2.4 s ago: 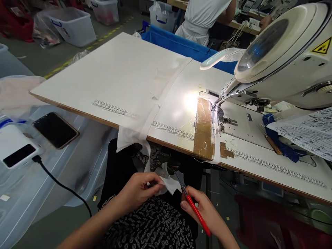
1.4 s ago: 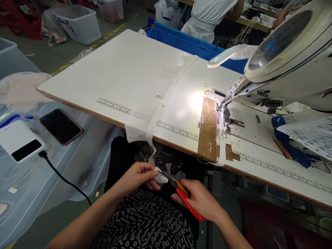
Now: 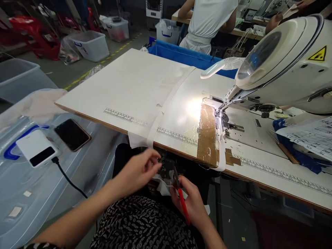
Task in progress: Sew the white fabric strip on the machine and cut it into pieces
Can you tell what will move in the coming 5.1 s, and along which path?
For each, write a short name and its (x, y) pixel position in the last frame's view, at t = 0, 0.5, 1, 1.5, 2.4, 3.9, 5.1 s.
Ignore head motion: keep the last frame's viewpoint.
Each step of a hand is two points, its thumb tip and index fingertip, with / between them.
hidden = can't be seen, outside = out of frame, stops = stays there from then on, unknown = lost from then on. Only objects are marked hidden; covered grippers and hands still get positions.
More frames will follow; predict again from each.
red and orange handled scissors: (180, 194) (305, 237) (220, 224) (177, 191) (172, 190) (209, 215) (181, 197)
sheer white fabric strip: (155, 124) (147, 135) (166, 134) (168, 133) (168, 132) (163, 120) (145, 125)
left hand: (162, 162)/(160, 159) (156, 113)/(155, 114) (154, 172)/(152, 178) (151, 173)/(151, 181) (153, 174)/(150, 182) (126, 166)/(124, 167) (159, 178)/(156, 184)
right hand: (168, 187)/(173, 192) (276, 229)/(269, 233) (209, 230)/(207, 230) (165, 196)/(180, 194) (161, 190)/(176, 191) (195, 210)/(205, 221) (170, 204)/(185, 202)

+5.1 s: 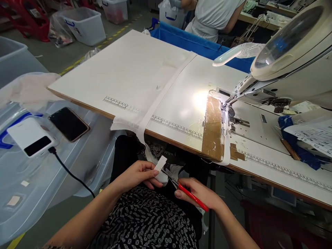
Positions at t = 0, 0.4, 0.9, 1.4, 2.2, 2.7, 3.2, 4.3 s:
red and orange handled scissors: (184, 190) (181, 189) (178, 188) (175, 187) (219, 196) outside hidden (177, 185)
sheer white fabric strip: (148, 116) (148, 117) (147, 117) (147, 118) (140, 129) (154, 125) (165, 118) (173, 120)
left hand: (163, 171)/(159, 177) (162, 170)/(160, 177) (162, 171)/(160, 178) (163, 174)/(157, 181) (149, 116)/(149, 107) unknown
right hand: (173, 196)/(187, 194) (170, 192)/(185, 191) (168, 189)/(184, 190) (165, 188)/(181, 189) (200, 187)/(198, 188) (293, 246)/(285, 245) unknown

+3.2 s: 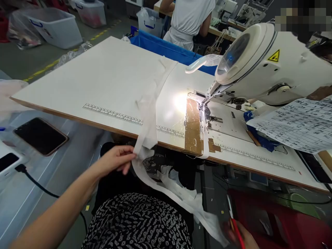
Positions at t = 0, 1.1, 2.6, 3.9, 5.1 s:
red and orange handled scissors: hidden (166, 184) (161, 182) (175, 193) (167, 185)
sheer white fabric strip: (149, 121) (157, 123) (157, 123) (138, 124) (138, 125)
left hand: (141, 156)/(139, 159) (144, 170)/(142, 178) (143, 168)/(141, 176) (148, 173)/(146, 181) (147, 167)/(144, 176)

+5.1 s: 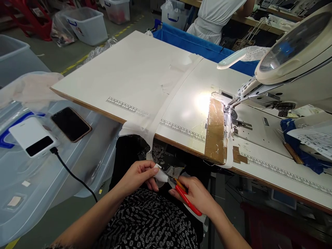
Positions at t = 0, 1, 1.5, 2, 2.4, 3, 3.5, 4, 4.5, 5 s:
red and orange handled scissors: (179, 189) (176, 180) (285, 223) (220, 206) (183, 196) (177, 187) (176, 186) (171, 185) (187, 197) (202, 202)
sheer white fabric strip: (156, 122) (156, 120) (145, 125) (174, 124) (175, 123) (175, 123) (174, 124) (175, 121) (180, 119) (181, 118)
left hand: (162, 167)/(158, 176) (169, 161)/(166, 163) (168, 101)/(166, 101) (159, 170)/(156, 175) (159, 174)/(156, 181) (158, 171)/(155, 180) (158, 171)/(154, 180) (158, 172)/(154, 181) (164, 151)/(164, 154) (177, 157)/(176, 156)
right hand: (168, 191)/(185, 192) (167, 178)/(173, 182) (248, 206)/(243, 208) unknown

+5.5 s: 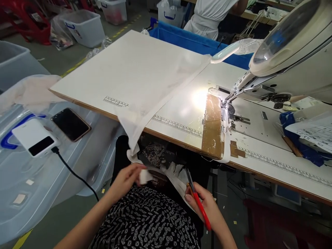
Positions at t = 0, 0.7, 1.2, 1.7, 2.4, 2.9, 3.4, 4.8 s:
red and orange handled scissors: (196, 196) (183, 187) (180, 185) (177, 183) (185, 184) (196, 199) (208, 214) (172, 185)
sheer white fabric strip: (150, 112) (152, 118) (151, 117) (152, 117) (153, 114) (148, 124) (170, 122) (170, 118)
left hand: (140, 169)/(142, 168) (165, 169)/(161, 177) (162, 164)/(157, 174) (163, 168)/(158, 177) (165, 144)/(163, 139) (159, 107)/(157, 112) (159, 173)/(157, 177) (157, 172)/(154, 181)
right hand: (184, 194)/(191, 201) (172, 191)/(184, 191) (169, 189)/(185, 189) (166, 185)/(182, 185) (175, 178)/(179, 184) unknown

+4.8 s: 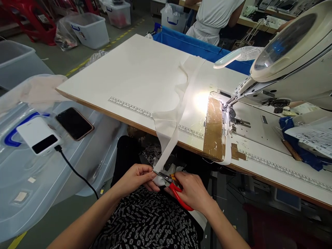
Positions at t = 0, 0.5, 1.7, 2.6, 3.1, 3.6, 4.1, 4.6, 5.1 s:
red and orange handled scissors: (174, 185) (182, 190) (186, 188) (178, 185) (177, 183) (177, 178) (286, 216) (239, 226) (182, 193)
sheer white fabric strip: (174, 119) (175, 114) (161, 122) (160, 120) (161, 120) (162, 120) (150, 131) (172, 121) (175, 123)
left hand: (160, 172)/(156, 181) (153, 159)/(152, 151) (165, 172)/(163, 178) (162, 164)/(158, 175) (163, 168)/(158, 177) (171, 163)/(168, 169) (166, 105)/(165, 101) (156, 168)/(154, 172) (159, 174)/(156, 181)
right hand: (165, 186)/(178, 188) (172, 188)/(187, 192) (173, 191)/(185, 191) (168, 188)/(185, 188) (166, 185)/(182, 185) (168, 176)/(175, 180) (263, 216)/(262, 220) (227, 229)/(230, 228) (170, 199)/(186, 196)

